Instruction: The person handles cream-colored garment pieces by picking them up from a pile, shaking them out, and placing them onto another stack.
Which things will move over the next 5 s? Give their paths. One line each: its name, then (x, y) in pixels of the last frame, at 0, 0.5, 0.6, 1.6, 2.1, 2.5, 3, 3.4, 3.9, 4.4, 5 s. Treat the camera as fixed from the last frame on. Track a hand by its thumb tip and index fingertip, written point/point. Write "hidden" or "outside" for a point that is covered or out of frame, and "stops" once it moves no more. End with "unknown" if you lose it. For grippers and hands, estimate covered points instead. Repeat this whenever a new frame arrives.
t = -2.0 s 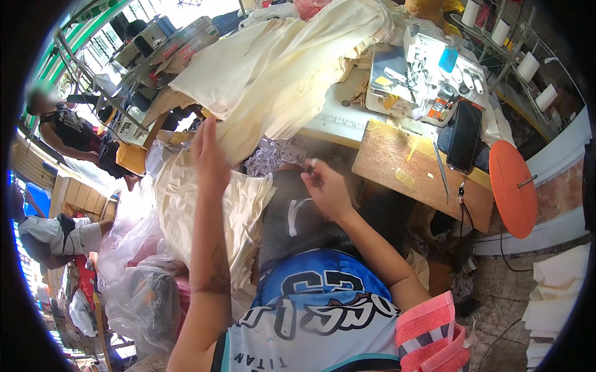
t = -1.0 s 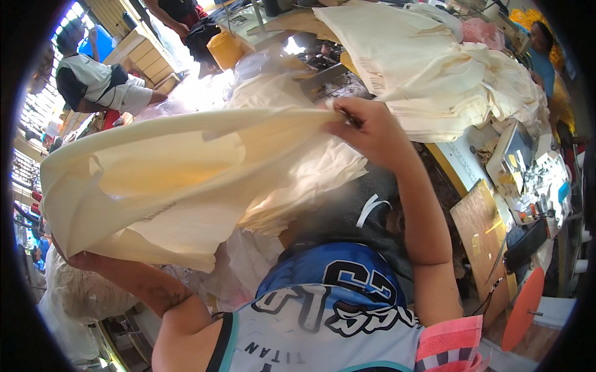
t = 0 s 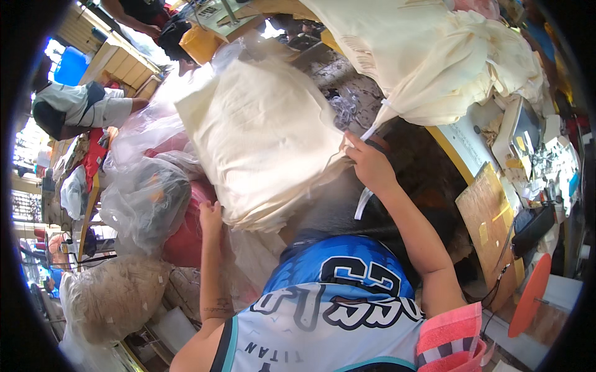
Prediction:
cream garment piece: (261, 135) (272, 127) (272, 127) (272, 127) (272, 127) (272, 127) (272, 127) hidden hidden hidden hidden
cream garment piece: (438, 79) (438, 79) (437, 83) (449, 75) (339, 117) (250, 196) (204, 83) (278, 139) (288, 122) stops
cream garment piece: hidden hidden hidden hidden hidden hidden (439, 69) (439, 69) (423, 67) (422, 61) (428, 64)
small black thread snips: (374, 94) (380, 160) (381, 160) (408, 161) (420, 74) (493, 106) (349, 55) (366, 108) (377, 155) (352, 126) (361, 130)
left hand: (213, 199)/(209, 198) (358, 126)/(357, 117) (363, 127)/(362, 120) (368, 89)/(360, 100) (107, 212)/(116, 190) (89, 194)/(78, 176) (98, 177)/(103, 166) (234, 176)/(223, 171) (353, 124)/(354, 132) (347, 127)/(345, 139) (347, 130)/(342, 134)
right hand: (355, 161)/(346, 148) (373, 162)/(382, 160) (373, 159)/(381, 158) (410, 168)/(414, 167) (415, 71)/(415, 62) (450, 96)/(452, 99) (323, 55)/(323, 58) (353, 158)/(345, 145) (371, 155)/(380, 152) (355, 129)/(363, 133) (365, 137)/(372, 140)

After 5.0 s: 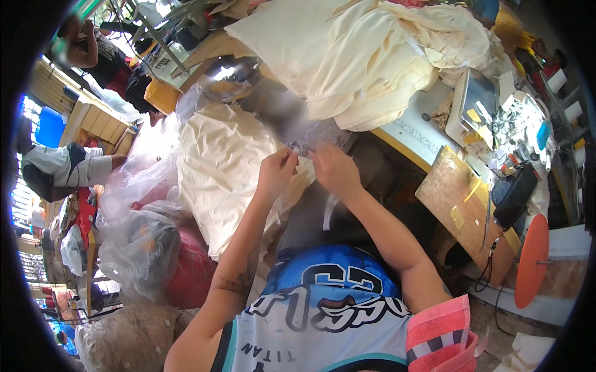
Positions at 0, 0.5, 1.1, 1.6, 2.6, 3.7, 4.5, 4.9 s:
cream garment piece: (359, 70) (357, 64) (176, 251) (191, 172) (221, 169) stops
cream garment piece: hidden hidden hidden (349, 74) (349, 74) (374, 65) (182, 196) (190, 204)
small black thread snips: (309, 152) (363, 180) (288, 120) (281, 43) (339, 174) (359, 198) (348, 70) (294, 61)
left hand: (297, 154)/(295, 159) (280, 93)/(277, 73) (75, 303)/(72, 289) (89, 176)/(84, 171) (301, 147)/(302, 142) (330, 117)/(330, 126) (76, 292)/(68, 276) (85, 199)/(90, 182)
right hand: (315, 156)/(322, 158) (357, 180)/(365, 176) (277, 143)/(282, 129) (257, 44)/(255, 46) (332, 176)/(340, 175) (359, 191)/(363, 202) (324, 78)/(326, 79) (278, 66)/(282, 73)

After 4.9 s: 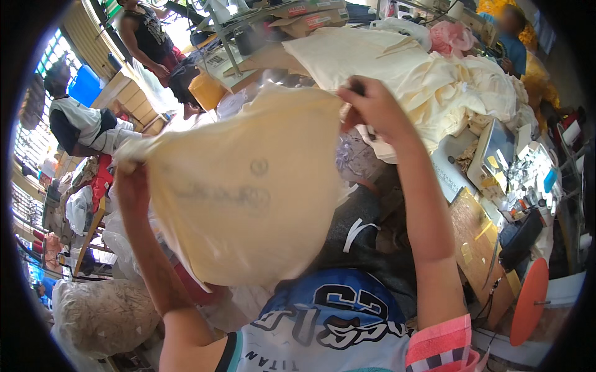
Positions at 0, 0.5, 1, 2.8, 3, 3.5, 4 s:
cream garment piece: (247, 186) (231, 132) (268, 181) (283, 196) stops
cream garment piece: hidden (409, 114) (409, 114) (373, 117) (320, 134) (286, 181) (233, 106)
small black thread snips: (357, 89) (338, 131) (364, 186) hidden hidden (426, 84) (338, 111)
left hand: (117, 157)/(128, 143) (136, 208)/(144, 201) (236, 205)/(229, 202) (243, 125)/(240, 110) (166, 168)/(166, 159) (128, 205)/(118, 183) (122, 185)/(121, 174)
right hand: (343, 90)/(343, 97) (323, 130)/(329, 134) (362, 187)/(370, 191) (420, 193)/(429, 179) (445, 139)/(451, 118) (384, 91)/(381, 85) (318, 112)/(316, 111)

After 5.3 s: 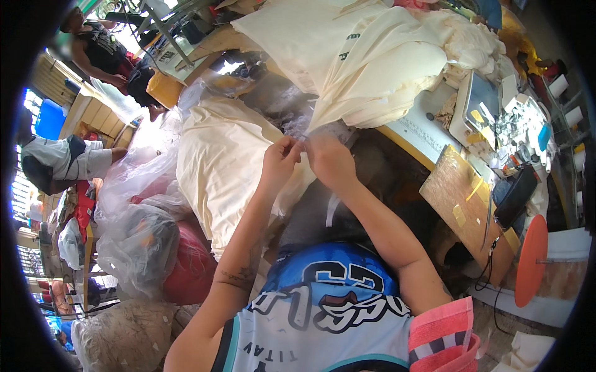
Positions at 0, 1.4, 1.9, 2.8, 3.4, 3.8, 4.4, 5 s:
cream garment piece: (372, 79) (372, 71) (207, 130) (150, 118) (240, 160) (226, 154) stops
cream garment piece: hidden hidden hidden (362, 75) (362, 75) (370, 81) (371, 89) (375, 83)
small black thread snips: (304, 141) (337, 149) (382, 59) (282, 36) (301, 172) (328, 163) (301, 147) (321, 155)
left hand: (300, 143)/(302, 149) (311, 82)/(308, 90) (81, 229)/(75, 210) (60, 204)/(64, 194) (219, 188)/(214, 186) (304, 139)/(306, 143) (296, 148)/(298, 154) (294, 148)/(294, 155)
right hand: (308, 146)/(315, 147) (332, 148)/(339, 159) (377, 64)/(370, 34) (249, 46)/(251, 47) (303, 172)/(294, 163) (321, 168)/(330, 166) (306, 153)/(309, 150) (321, 161)/(328, 164)

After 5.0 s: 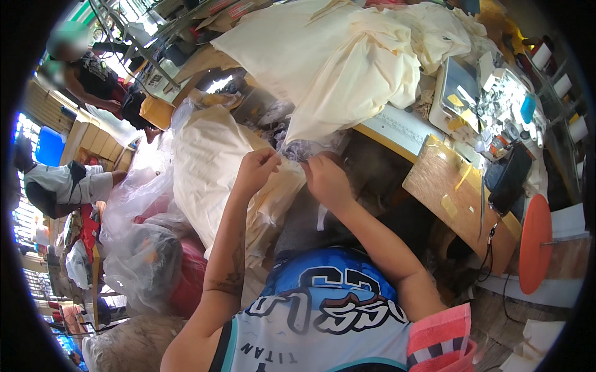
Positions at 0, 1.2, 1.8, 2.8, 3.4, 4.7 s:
cream garment piece: (349, 84) (266, 119) (184, 209) (208, 169) stops
cream garment piece: hidden hidden hidden (342, 76) (342, 76) (177, 159)
small black thread snips: (304, 161) (385, 128) (286, 47) (318, 146) (293, 150) (314, 71)
left hand: (278, 156)/(279, 163) (127, 167)/(132, 155) (96, 240)/(85, 218) (246, 176)/(244, 169) (288, 156)/(291, 160) (72, 282)/(72, 259)
right hand: (304, 167)/(311, 168) (372, 110)/(387, 81) (254, 73)/(255, 69) (308, 148)/(315, 146) (296, 154)/(303, 155) (320, 77)/(302, 52)

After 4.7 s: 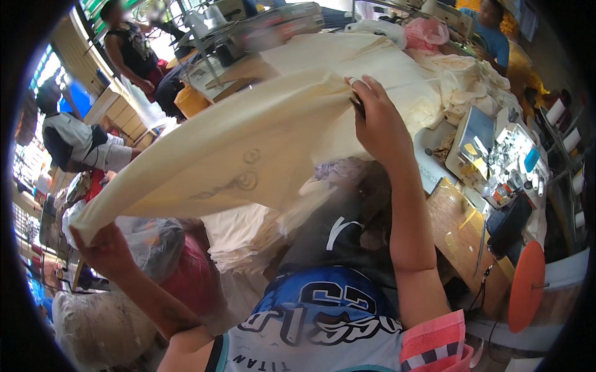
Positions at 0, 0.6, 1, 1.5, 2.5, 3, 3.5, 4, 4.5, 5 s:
cream garment piece: (228, 149) (214, 176) (221, 153) (240, 177) stops
cream garment piece: hidden hidden (403, 112) (403, 112) (403, 112) (403, 112) (401, 111) (402, 112) (410, 117) (360, 122)
small black thread snips: (358, 104) (296, 80) (307, 164) (335, 185) (316, 174) (364, 151) (335, 222) (355, 175) (386, 199) (403, 200)
long white fabric strip: hidden hidden (351, 122) (348, 131) (352, 126) (350, 148) (344, 189) (336, 201) (358, 200) hidden
left hand: (75, 233)/(82, 212) (106, 159)/(105, 154) (157, 229)/(162, 236) (282, 170)/(281, 162) (309, 180)/(320, 162) (322, 191)/(330, 178) (348, 180)/(348, 184) (348, 180)/(347, 185) (362, 179)/(365, 171) (248, 122)/(234, 107)
right hand: (361, 110)/(351, 86) (278, 88)/(282, 91) (301, 164)/(300, 160) (327, 184)/(339, 183) (318, 182)/(323, 181) (350, 145)/(349, 154) (329, 223)/(336, 222) (354, 181)/(361, 180) (381, 198)/(387, 201) (398, 195)/(407, 188)

